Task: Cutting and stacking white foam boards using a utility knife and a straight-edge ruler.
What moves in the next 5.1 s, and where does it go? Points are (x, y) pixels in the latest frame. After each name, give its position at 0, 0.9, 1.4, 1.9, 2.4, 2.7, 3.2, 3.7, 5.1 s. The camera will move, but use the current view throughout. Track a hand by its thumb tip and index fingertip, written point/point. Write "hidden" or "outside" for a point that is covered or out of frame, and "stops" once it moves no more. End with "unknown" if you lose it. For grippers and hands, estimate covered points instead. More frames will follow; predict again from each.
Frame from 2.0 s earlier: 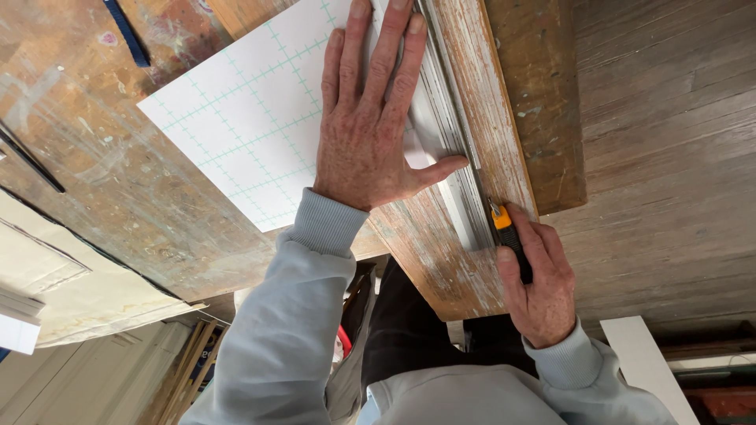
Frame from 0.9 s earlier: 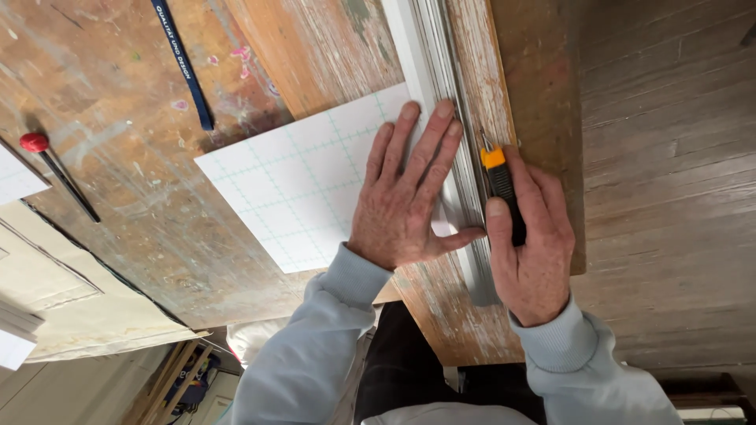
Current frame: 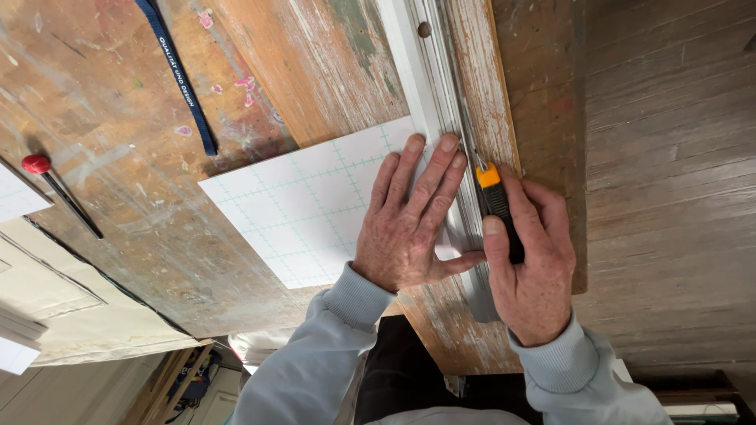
orange and black utility knife: (495, 199) (493, 198) (525, 328) (524, 324) (529, 324) (523, 319) (522, 296) (488, 219) (476, 215)
left hand: (488, 261)/(459, 156) (486, 262)/(458, 154) (487, 265)/(459, 158) (482, 259)/(464, 159) (479, 253)/(460, 163) (481, 254)/(462, 160) (487, 260)/(456, 157) (481, 257)/(457, 158) (479, 243)/(457, 150)
right hand: (493, 216)/(506, 170) (490, 216)/(505, 169) (522, 340)/(537, 304) (521, 338)/(534, 302) (524, 337)/(535, 301) (519, 333)/(530, 296) (520, 314)/(544, 271) (488, 238)/(499, 192) (479, 236)/(486, 193)

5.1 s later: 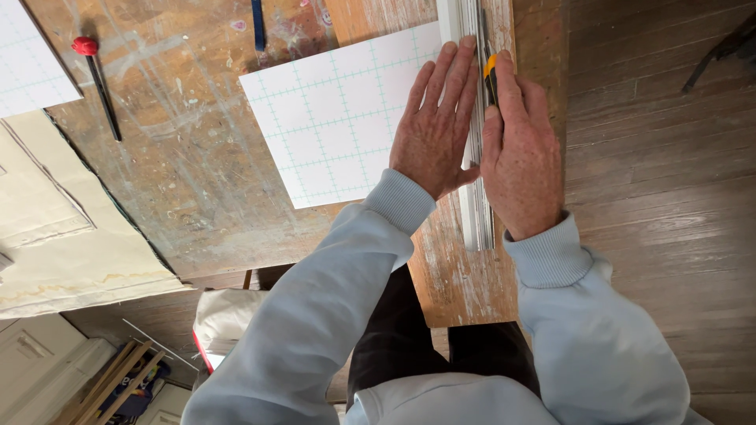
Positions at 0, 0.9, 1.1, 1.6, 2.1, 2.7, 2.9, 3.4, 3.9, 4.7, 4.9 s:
orange and black utility knife: (491, 85) (491, 135) (491, 157) (494, 226) (505, 116) (482, 74) (480, 80) (481, 106) (483, 174) (500, 103) (485, 77)
right hand: (492, 112)/(503, 55) (491, 161)/(501, 111) (490, 182)/(501, 135) (497, 251)/(504, 209) (506, 140)/(519, 89) (484, 97)/(492, 42) (480, 102)/(492, 53) (482, 131)/(493, 81) (486, 200)/(495, 154) (503, 127)/(512, 75) (491, 99)/(494, 47)

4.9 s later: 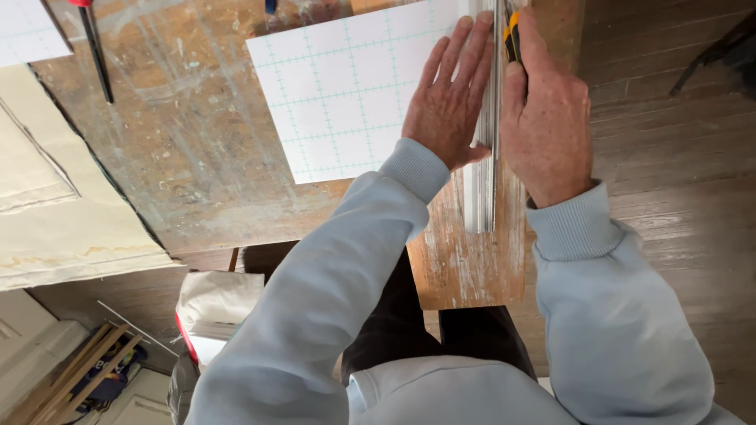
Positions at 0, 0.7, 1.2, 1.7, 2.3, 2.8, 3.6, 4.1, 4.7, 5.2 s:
orange and black utility knife: (513, 42) (497, 79) (500, 193) (533, 124) (491, 57) (495, 185) (499, 44) (509, 135) (542, 152) (521, 184)
aluminium straight-edge ruler: (482, 78) (482, 78) (482, 78) (482, 78) (482, 78) (482, 78) (482, 78) (482, 78) (482, 78) (485, 52)
left hand: (483, 153)/(484, 31) (480, 153)/(479, 37) (483, 152)/(480, 37) (483, 152)/(479, 36) (480, 151)/(476, 35) (481, 149)/(477, 35) (480, 152)/(474, 33) (480, 153)/(474, 32) (489, 137)/(482, 26) (331, 117)/(255, 81)
right hand: (516, 66)/(525, 9) (502, 95)/(513, 52) (502, 214)/(514, 169) (536, 146)/(552, 102) (503, 66)/(502, 29) (501, 203)/(510, 161) (506, 56)/(503, 20) (522, 138)/(520, 97) (489, 167)/(541, 137) (477, 201)/(526, 173)

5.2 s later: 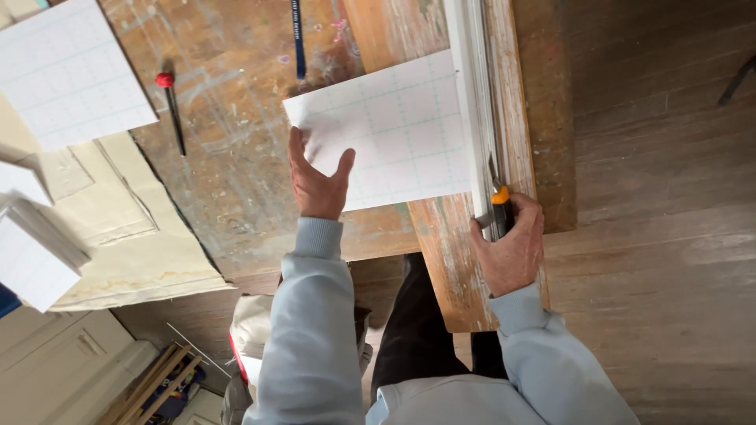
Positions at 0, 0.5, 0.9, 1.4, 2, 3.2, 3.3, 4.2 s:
orange and black utility knife: (502, 208) (508, 215) (509, 218) (496, 123) (326, 136) (314, 98) stops
aluminium straight-edge ruler: (475, 100) (465, 113) (466, 153) (283, 181) stops
white gridded foam board: (384, 133) (362, 148) (292, 185) (269, 295) (211, 342) (128, 107) (126, 74) (117, 297)
white gridded foam board: (68, 73) (68, 73) (68, 73) (68, 73) (68, 73) (68, 73) (90, 71) hidden
stack of white foam boards: (28, 257) (28, 257) (28, 257) (28, 257) (28, 257) (28, 257) (28, 257) (68, 301)
thin white foam strip: hidden (508, 129) (508, 129) (447, 111) (262, 166) (204, 24) stops
left hand: (349, 155)/(291, 129) (269, 172)/(268, 159) (191, 265)/(187, 254) (181, 359)/(185, 336) (136, 420)/(133, 409) (51, 143)/(50, 133) (48, 105)/(44, 97) (76, 333)/(49, 336)
right hand: (471, 223)/(511, 199) (472, 229)/(516, 202) (478, 236)/(516, 212) (464, 161)/(490, 141) (298, 173)/(311, 156) (96, 81)/(99, 63) (104, 69)/(100, 40) (92, 303)/(92, 271)

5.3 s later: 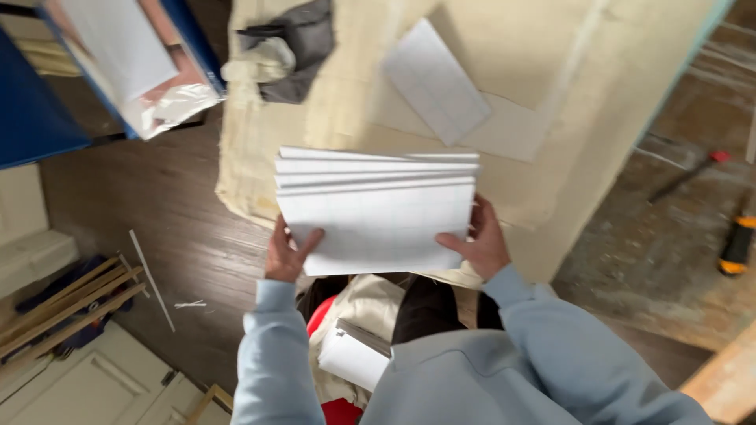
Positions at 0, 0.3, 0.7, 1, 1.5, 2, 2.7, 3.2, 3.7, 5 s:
stack of white foam boards: (378, 213) (566, 242) (720, 322) outside (737, 328) (732, 317) (727, 314) outside outside (729, 319)
left hand: (324, 235)/(301, 209) (465, 250)/(441, 207) (603, 295)/(627, 252) (653, 294)/(689, 255) (660, 294)/(679, 234) (667, 296)/(676, 231) (662, 288)/(676, 233) (644, 276)/(662, 225) (639, 277)/(643, 220) (721, 313)/(699, 245)
right hand: (442, 239)/(468, 199) (587, 274)/(619, 247) (718, 324)/outside outside (750, 348)/outside outside (733, 348)/outside (740, 357)/outside (749, 350)/outside outside

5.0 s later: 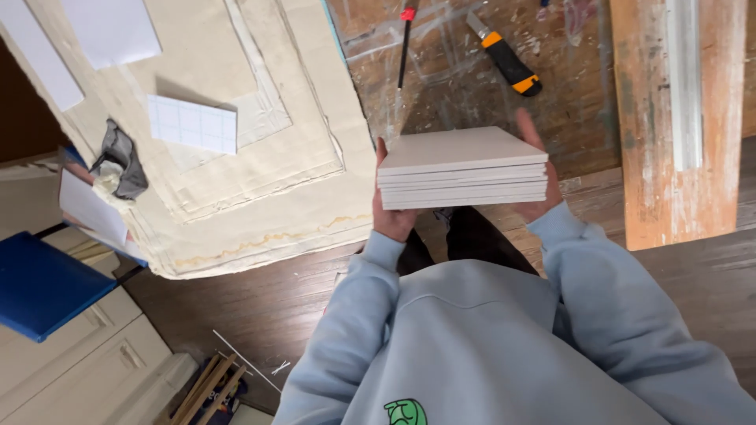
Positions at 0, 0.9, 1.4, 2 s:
stack of white foam boards: (463, 171) (472, 163) (471, 144) (425, 173)
left hand: (411, 181)/(382, 142) (420, 190)/(386, 150) (420, 175)/(391, 144) (377, 217)/(337, 186)
right hand: (504, 161)/(517, 120) (531, 146)/(523, 118) (506, 173)/(526, 137) (480, 208)/(492, 158)

